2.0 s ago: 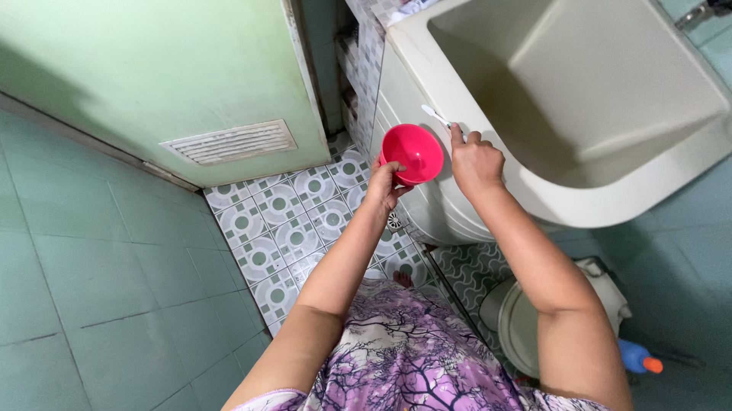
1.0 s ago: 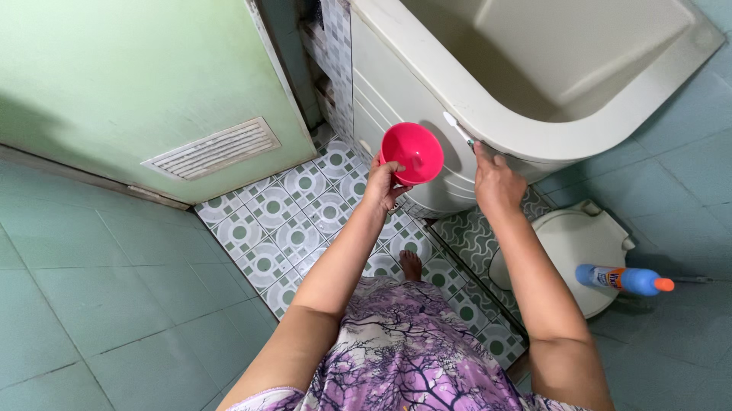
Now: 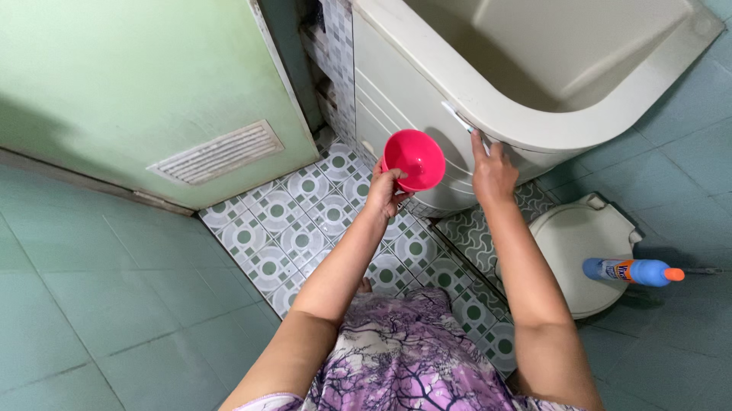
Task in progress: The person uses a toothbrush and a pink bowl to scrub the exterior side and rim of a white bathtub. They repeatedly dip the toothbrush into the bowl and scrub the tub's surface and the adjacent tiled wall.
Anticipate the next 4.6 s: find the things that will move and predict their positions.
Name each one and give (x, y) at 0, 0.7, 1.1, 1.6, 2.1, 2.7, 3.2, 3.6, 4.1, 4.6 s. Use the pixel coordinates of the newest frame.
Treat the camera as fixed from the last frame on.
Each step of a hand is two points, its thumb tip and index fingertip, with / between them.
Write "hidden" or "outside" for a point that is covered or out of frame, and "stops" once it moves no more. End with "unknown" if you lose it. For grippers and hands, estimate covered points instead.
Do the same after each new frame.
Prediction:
pink plastic bowl: (414, 160) (424, 159) (429, 158) (432, 159) (441, 165) stops
white toothbrush: (464, 124) (446, 124) (441, 121) (457, 126) (474, 139) (479, 140) (486, 149) (469, 174) (480, 146) (485, 148)
left hand: (404, 175)/(388, 154) (415, 172)/(400, 155) (423, 174)/(412, 154) (426, 176)/(409, 158) (434, 182)/(414, 161) (437, 182)/(419, 163) stops
right hand: (483, 161)/(475, 132) (470, 154)/(458, 129) (466, 152)/(455, 126) (482, 154)/(470, 132) (502, 165)/(488, 144) (511, 162)/(495, 145) (515, 171)/(505, 152) (491, 185)/(480, 172) (515, 162)/(498, 146) (515, 167)/(504, 149)

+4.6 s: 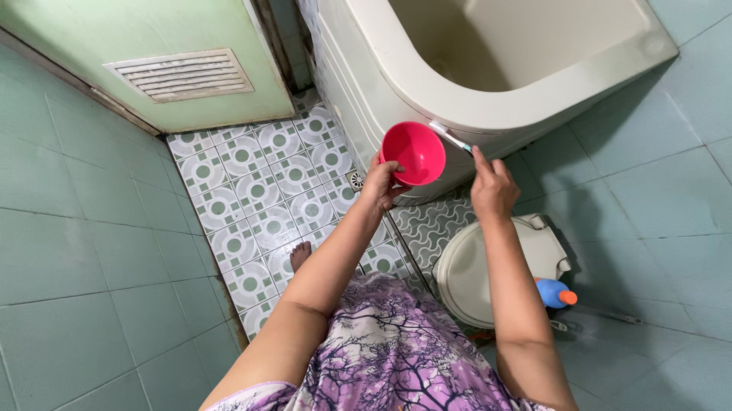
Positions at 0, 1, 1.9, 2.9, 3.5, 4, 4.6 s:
pink plastic bowl: (413, 153) (408, 151) (408, 154) (413, 158) (404, 153) (393, 144) (373, 110)
white toothbrush: (456, 142) (430, 163) (442, 137) (433, 132) (432, 134) (421, 119) (406, 102)
left hand: (400, 169)/(389, 146) (395, 168)/(378, 143) (397, 171)/(386, 146) (399, 173)/(391, 148) (392, 167)/(385, 145) (382, 159)/(373, 138) (363, 125)/(356, 102)
right hand: (480, 168)/(473, 147) (449, 177)/(444, 163) (463, 161)/(459, 142) (455, 154)/(453, 137) (445, 156)/(450, 142) (435, 148)/(437, 133) (413, 129)/(419, 115)

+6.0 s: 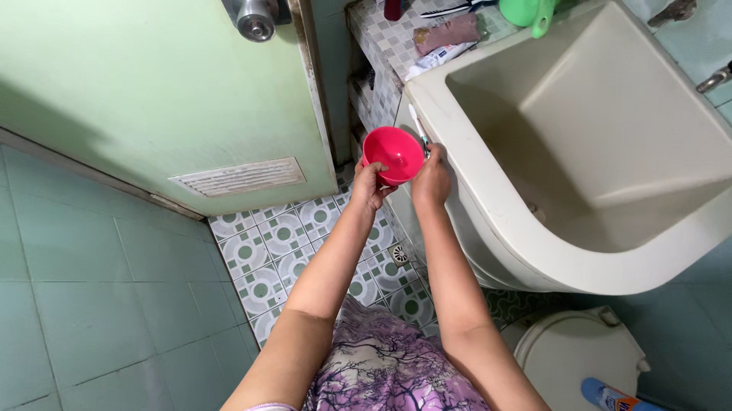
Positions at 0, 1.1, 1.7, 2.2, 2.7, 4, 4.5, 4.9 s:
pink plastic bowl: (392, 155) (410, 207) (428, 238) (453, 258) (451, 256) (407, 192) (396, 173) (389, 164)
white toothbrush: (422, 135) (437, 188) (454, 221) (480, 250) (487, 251) (440, 183) (429, 158) (421, 140)
left hand: (384, 167)/(373, 150) (400, 221)/(386, 203) (419, 253)/(406, 232) (441, 274)/(433, 249) (440, 271)/(431, 245) (397, 207)/(386, 187) (387, 187)/(375, 167) (381, 177)/(366, 161)
right hand: (425, 162)/(432, 146) (441, 217)/(448, 203) (461, 251)/(466, 237) (490, 278)/(497, 266) (498, 278)/(504, 265) (441, 209)/(444, 202) (429, 188)/(431, 179) (423, 167)/(425, 159)

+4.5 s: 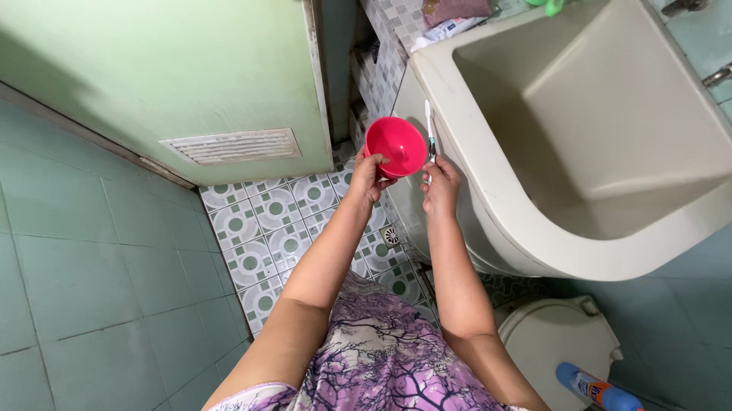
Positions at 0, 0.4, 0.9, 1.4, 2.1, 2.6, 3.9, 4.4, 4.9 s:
pink plastic bowl: (396, 146) (389, 137) (385, 137) (395, 155) (410, 191) (425, 215) (430, 230) (412, 204) (399, 174)
white toothbrush: (430, 132) (423, 114) (423, 107) (428, 130) (437, 170) (447, 198) (459, 217) (443, 190) (433, 161)
left hand: (386, 159)/(375, 139) (381, 149)/(367, 133) (377, 150)/(365, 132) (385, 168)/(373, 150) (401, 207)/(388, 185) (415, 231)/(403, 207) (419, 246)/(405, 218) (401, 220)/(391, 194) (389, 188)/(379, 166)
right hand: (428, 163)/(431, 154) (423, 142)/(426, 134) (424, 135)/(427, 125) (429, 160)/(432, 150) (440, 203)/(444, 191) (453, 232)/(457, 220) (469, 247)/(472, 236) (447, 221)/(451, 211) (435, 193)/(438, 184)

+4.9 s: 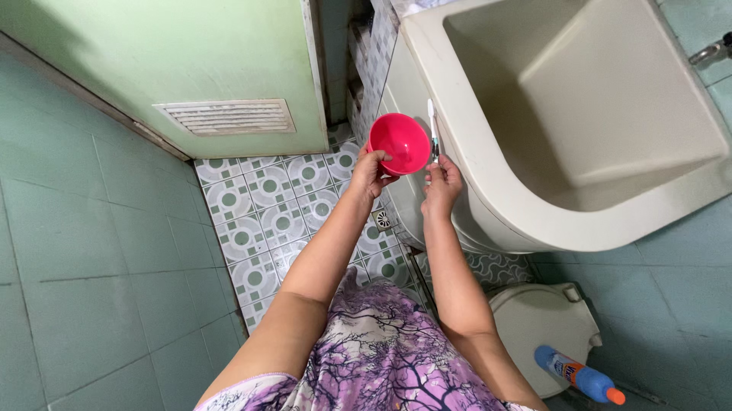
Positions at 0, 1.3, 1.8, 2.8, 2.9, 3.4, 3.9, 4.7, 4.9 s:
pink plastic bowl: (399, 144) (393, 136) (409, 172) (442, 220) (442, 220) (438, 216) (437, 215) (441, 217) (443, 217)
white toothbrush: (433, 132) (428, 111) (439, 154) (481, 209) (482, 212) (462, 235) (479, 206) stops
left hand: (388, 157)/(379, 136) (381, 150)/(370, 127) (397, 187)/(387, 160) (429, 234)/(420, 207) (428, 234)/(418, 208) (425, 232)/(411, 202) (424, 230)/(412, 203) (429, 231)/(420, 205) (431, 230)/(423, 205)
right hand: (434, 164)/(437, 156) (428, 144)/(432, 136) (440, 186)/(444, 178) (496, 229)/(498, 222) (497, 232)/(497, 225) (479, 243)/(479, 239) (496, 223)/(496, 212) (503, 220)/(500, 211) (505, 222)/(501, 212)

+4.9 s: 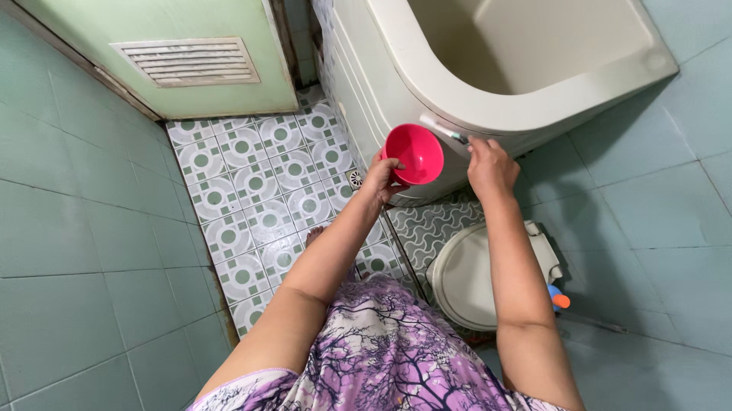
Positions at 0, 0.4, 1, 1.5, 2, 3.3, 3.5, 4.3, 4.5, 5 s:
pink plastic bowl: (413, 154) (417, 159) (416, 158) (408, 155) (403, 153) (395, 145) (396, 145) (391, 150) stops
white toothbrush: (450, 132) (450, 131) (451, 130) (441, 131) (437, 129) (435, 130) (436, 124) (433, 119) (431, 116) (430, 111)
left hand: (401, 166)/(393, 144) (405, 171)/(395, 149) (402, 170)/(394, 147) (396, 167)/(388, 145) (392, 166)/(382, 145) (385, 160)/(371, 138) stops
right hand: (473, 149)/(469, 140) (474, 147)/(472, 136) (472, 147)/(470, 138) (462, 146)/(460, 138) (457, 146)/(455, 143) (455, 143)/(451, 135) (455, 142)/(453, 134) (449, 137)/(448, 126) (448, 137)/(447, 126) (445, 133)/(446, 120)

